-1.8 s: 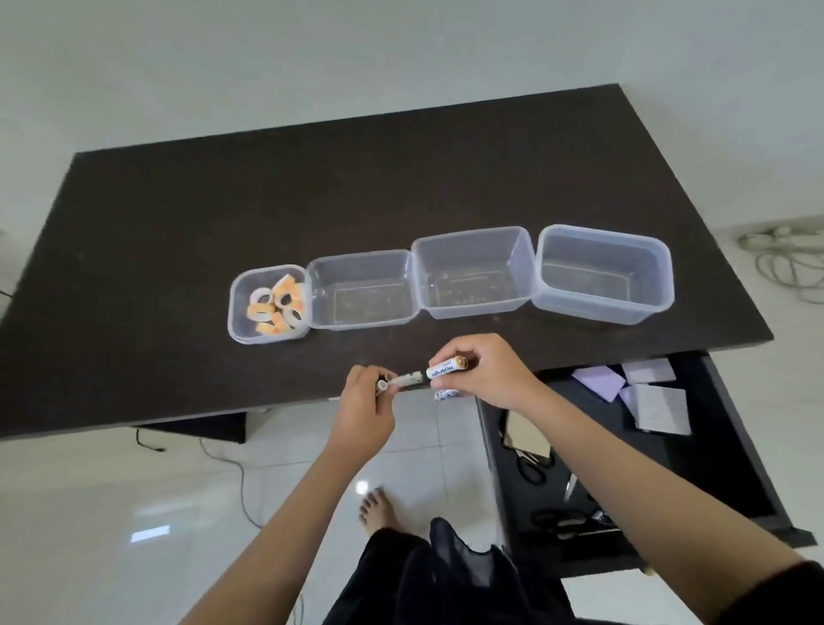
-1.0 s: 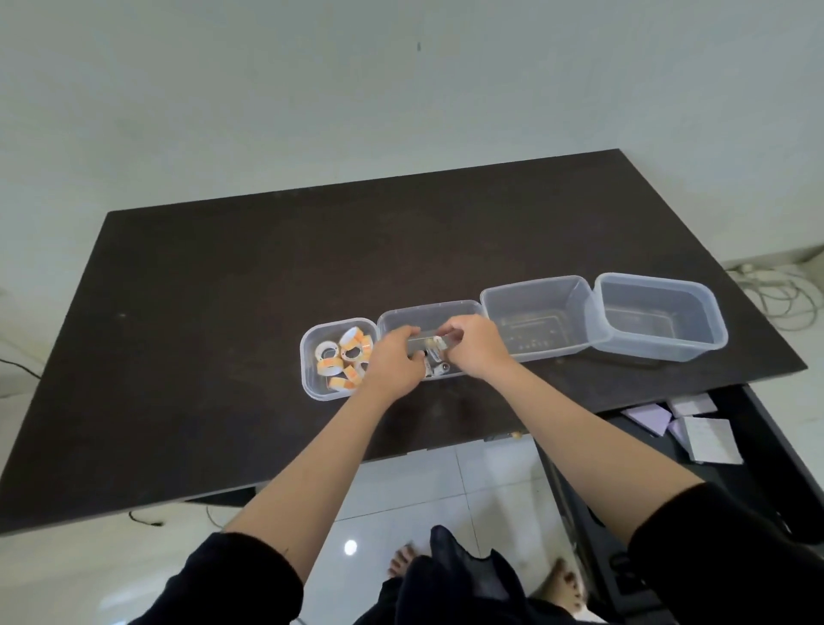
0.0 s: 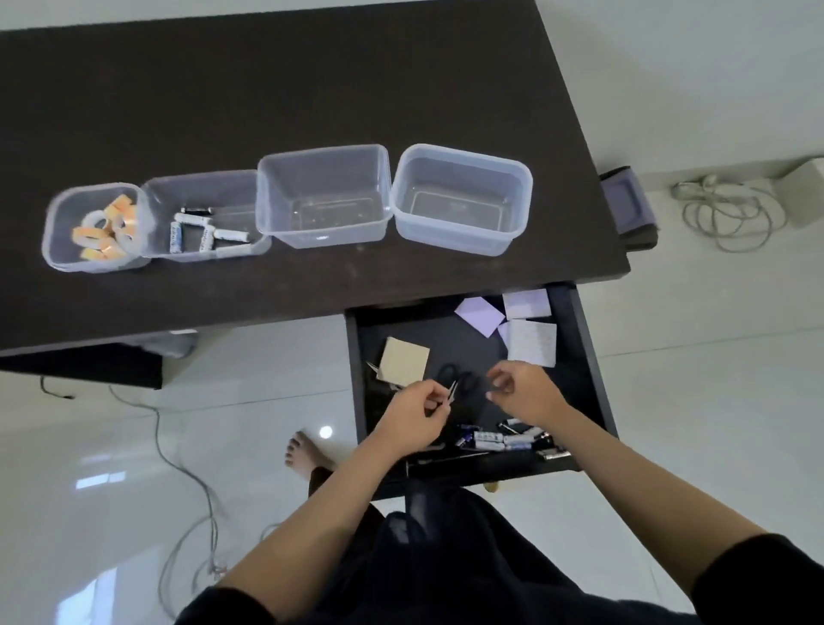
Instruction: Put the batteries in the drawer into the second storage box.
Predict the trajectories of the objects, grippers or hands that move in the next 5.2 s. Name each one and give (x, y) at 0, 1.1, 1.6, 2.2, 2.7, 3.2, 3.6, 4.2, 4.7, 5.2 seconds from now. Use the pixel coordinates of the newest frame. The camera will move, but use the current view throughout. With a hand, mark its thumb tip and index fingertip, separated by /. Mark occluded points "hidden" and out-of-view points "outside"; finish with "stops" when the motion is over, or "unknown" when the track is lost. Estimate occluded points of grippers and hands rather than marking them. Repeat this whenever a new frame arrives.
bunch of white batteries: (500, 439) (495, 435) (484, 440) (474, 400) (348, 330) (198, 214) (210, 225) stops
left hand: (445, 405)/(448, 398) (480, 454)/(475, 431) (476, 454)/(474, 445) (458, 410)/(456, 405) (319, 343)/(319, 340) (162, 223)/(162, 218) (160, 231)/(168, 220) (340, 327)/(350, 319) (474, 437)/(464, 423) (481, 453)/(481, 432)
right hand: (488, 396)/(488, 383) (499, 450)/(497, 430) (490, 454)/(497, 449) (481, 411)/(489, 408) (352, 339)/(365, 336) (182, 214)/(199, 218) (193, 228)/(211, 204) (370, 304)/(371, 299) (523, 417)/(522, 417) (521, 438)/(515, 425)

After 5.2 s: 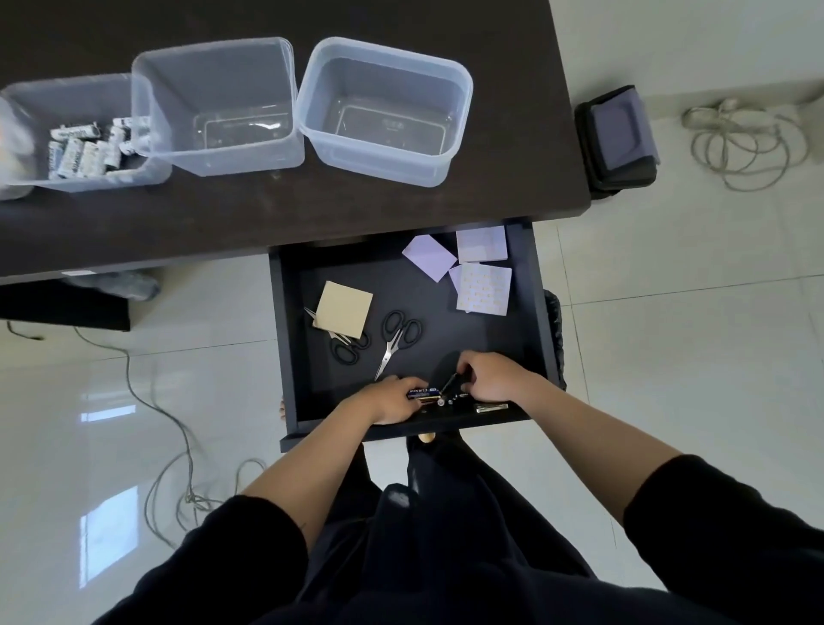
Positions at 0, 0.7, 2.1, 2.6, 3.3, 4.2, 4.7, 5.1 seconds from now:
bunch of dark blue batteries: (438, 393) (426, 400) (425, 394) (427, 395) (425, 397) (272, 257) (69, 115) (92, 132)
left hand: (419, 402)/(425, 381) (413, 402)/(421, 397) (407, 400)/(411, 393) (416, 401)/(416, 379) (416, 404)/(421, 399) (232, 268)/(243, 259) outside/(9, 136) (24, 129)/(24, 101)
right hand: (463, 388)/(460, 374) (430, 396)/(421, 378) (446, 401)/(440, 394) (446, 397)/(436, 396) (437, 400)/(434, 400) (269, 262)/(268, 261) (32, 101)/(50, 110) (63, 114)/(62, 100)

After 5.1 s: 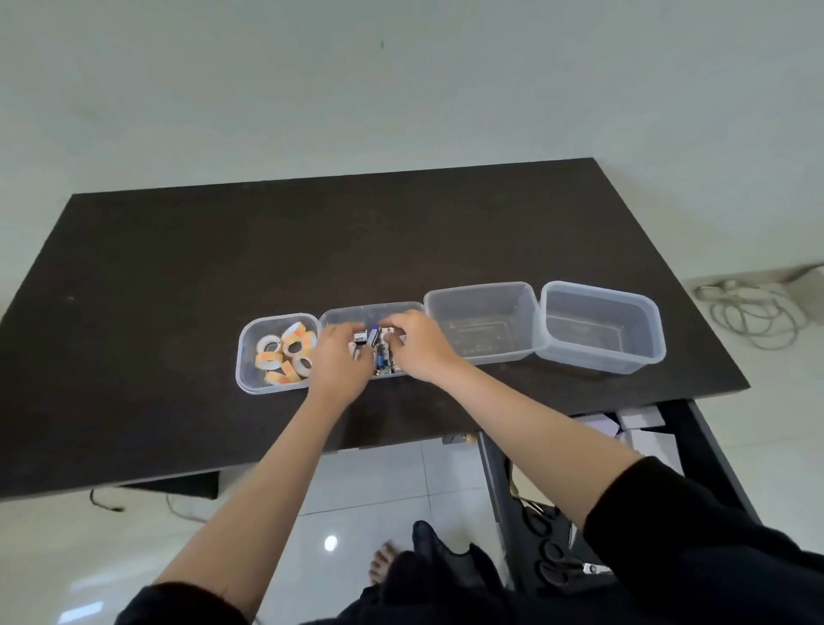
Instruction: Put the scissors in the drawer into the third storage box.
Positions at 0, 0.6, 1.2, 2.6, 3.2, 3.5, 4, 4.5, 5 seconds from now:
black-handled scissors: (573, 531) (573, 531) (573, 531) (573, 531) (573, 531) (573, 531) (573, 531) (630, 537) (632, 511)
black-handled scissors: (534, 514) (534, 514) (534, 514) (534, 514) (534, 514) (534, 514) (534, 514) (534, 514) (610, 538)
black-handled scissors: (574, 567) (574, 567) (574, 567) (605, 577) (601, 575) (596, 572) (592, 570) (588, 569) (598, 544)
yellow sticky note pad: (529, 486) (529, 486) (531, 474) (565, 492) stops
green pad with patterned back: (640, 417) (640, 417) (641, 410) (635, 447) (652, 463) (666, 487) (665, 478) stops
green pad with patterned back: (657, 448) (657, 448) (657, 445) (684, 534) stops
purple sticky note pad: (599, 424) (599, 424) (599, 424) (593, 437) (597, 460) stops
purple sticky note pad: (621, 443) (621, 443) (627, 445) hidden hidden (645, 488) hidden hidden hidden
pink sticky note pad: hidden hidden hidden (604, 401) (604, 422) (615, 436) stops
left hand: (366, 345)/(362, 326) (557, 485)/(558, 466) (574, 520)/(521, 476) (583, 570)/(548, 536) (576, 578)/(555, 543) (577, 584)/(563, 560) (570, 577)/(559, 543) (566, 574)/(548, 540) (589, 567)/(572, 541)
right hand: (390, 334)/(381, 323) (579, 485)/(561, 473) (627, 463)/(626, 411) (601, 464)/(601, 417) (613, 484)/(608, 430) (639, 513)/(626, 457) (645, 529)/(611, 510) (661, 524)/(641, 511) (649, 507)/(640, 486)

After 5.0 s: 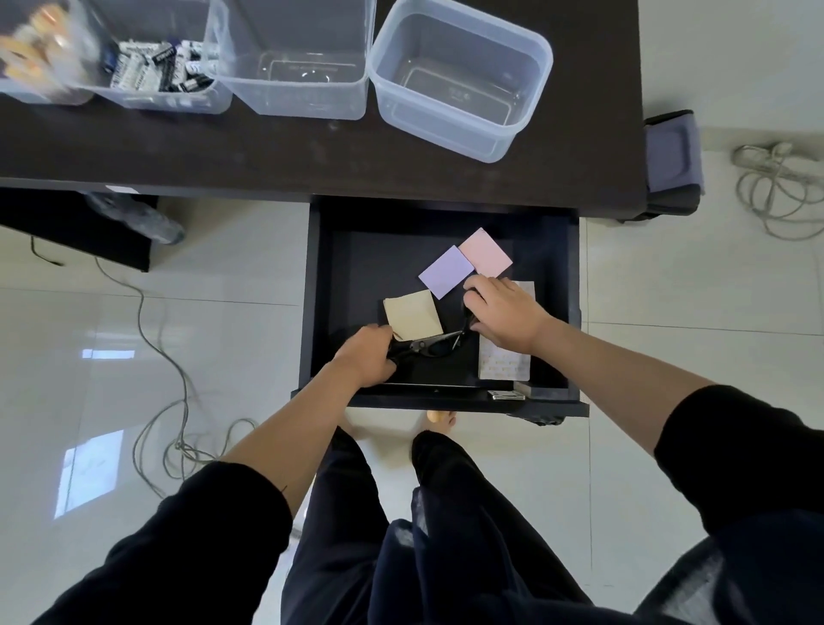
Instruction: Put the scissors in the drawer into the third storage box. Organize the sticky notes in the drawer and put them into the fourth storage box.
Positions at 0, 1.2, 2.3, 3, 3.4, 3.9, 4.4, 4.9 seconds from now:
black-handled scissors: (463, 327) (191, 205) (332, 3) (312, 52) (318, 65) stops
black-handled scissors: (436, 348) (185, 226) (307, 75) stops
black-handled scissors: (412, 347) (155, 234) (302, 74) (277, 74) (287, 72) stops
left hand: (392, 363)/(392, 341) (126, 277)/(119, 263) (246, 39)/(272, 21) (238, 68)/(239, 1) (219, 129)/(223, 75) (278, 327)/(288, 289) (397, 341)/(392, 314) (410, 350)/(402, 332)
right hand: (479, 325)/(478, 304) (221, 216)/(242, 188) (314, 9)/outside (285, 30)/(313, 10) (286, 154)/(297, 135) (346, 341)/(356, 326) (479, 325)/(509, 296) (508, 312)/(526, 295)

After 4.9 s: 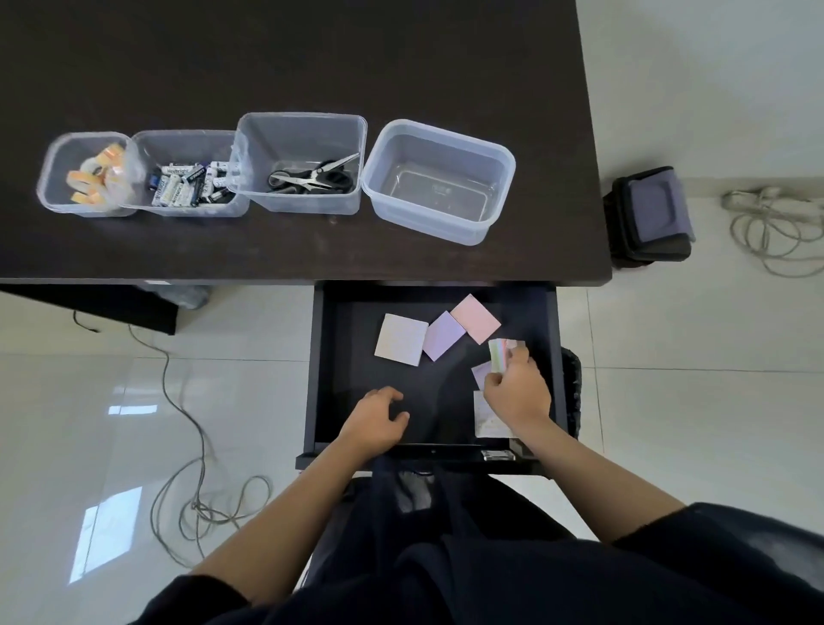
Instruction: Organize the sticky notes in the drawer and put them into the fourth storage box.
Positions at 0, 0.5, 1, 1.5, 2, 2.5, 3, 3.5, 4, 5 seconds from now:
green pad with patterned back: (505, 354) (461, 360) (429, 380) (426, 377) (415, 393) (411, 398) (422, 387) (422, 378) (389, 386) (353, 390)
green pad with patterned back: (492, 416) (492, 416) (492, 416) (492, 416) (492, 415) (492, 418) (433, 372) (431, 365) (394, 378) (359, 387)
left hand: (406, 412)/(400, 394) (442, 383)/(435, 358) (399, 386)/(421, 368) (412, 399)/(419, 374) (391, 417)/(407, 385) (388, 423)/(404, 391) (413, 404)/(426, 365) (416, 398)/(403, 343) (386, 385)/(377, 361) (344, 407)/(338, 374)
right hand: (497, 373)/(514, 356) (479, 371)/(481, 359) (456, 367)/(456, 361) (443, 385)/(447, 381) (504, 417)/(504, 387) (493, 416)/(497, 408) (435, 373)/(443, 374) (429, 369)/(442, 349) (393, 380)/(405, 362) (413, 344)/(418, 345)

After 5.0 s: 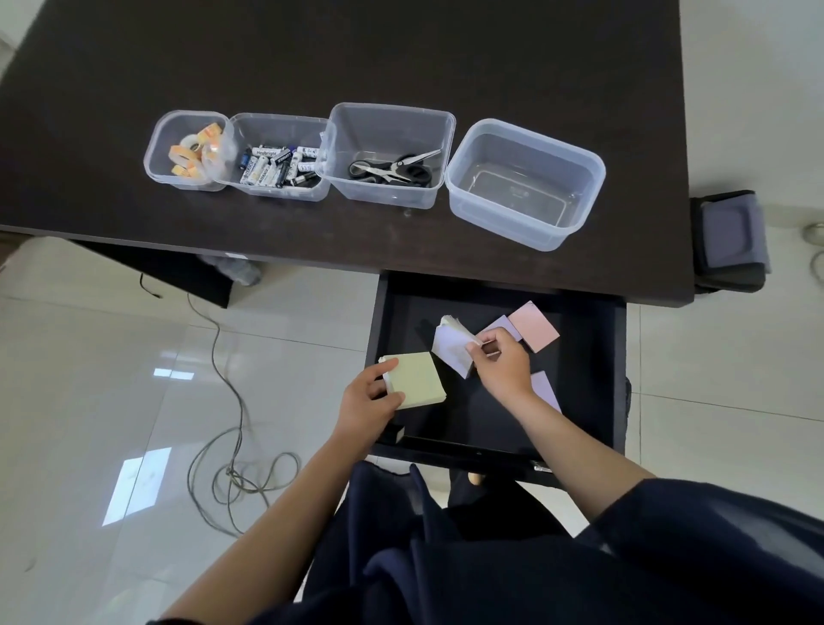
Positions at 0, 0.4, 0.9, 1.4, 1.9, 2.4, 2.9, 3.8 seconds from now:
yellow sticky note pad: (455, 345) (473, 356) (481, 349) (478, 343) (470, 342) (464, 363) (448, 382) (448, 385)
green pad with patterned back: (413, 381) (433, 378) (450, 360) (452, 355) (460, 357) (461, 373) (449, 394) (453, 396)
green pad with patterned back: (416, 379) (433, 382) (451, 368) (455, 364) (463, 367) (466, 383) (457, 398) (459, 404)
purple sticky note pad: (543, 390) (543, 390) (543, 390) (543, 390) (543, 390) (543, 390) (538, 393) (475, 368)
left hand: (400, 397)/(396, 364) (417, 394)/(423, 358) (429, 379)/(439, 340) (445, 370)/(440, 328) (448, 368)/(445, 324) (454, 388)/(446, 350) (438, 403)/(432, 369) (442, 405)/(439, 369)
right hand: (470, 344)/(476, 345) (475, 350)/(474, 345) (483, 332)/(493, 331) (494, 332)/(497, 334) (478, 340)/(477, 329) (471, 363)/(476, 336) (522, 414)/(556, 392) (481, 372)/(492, 366)

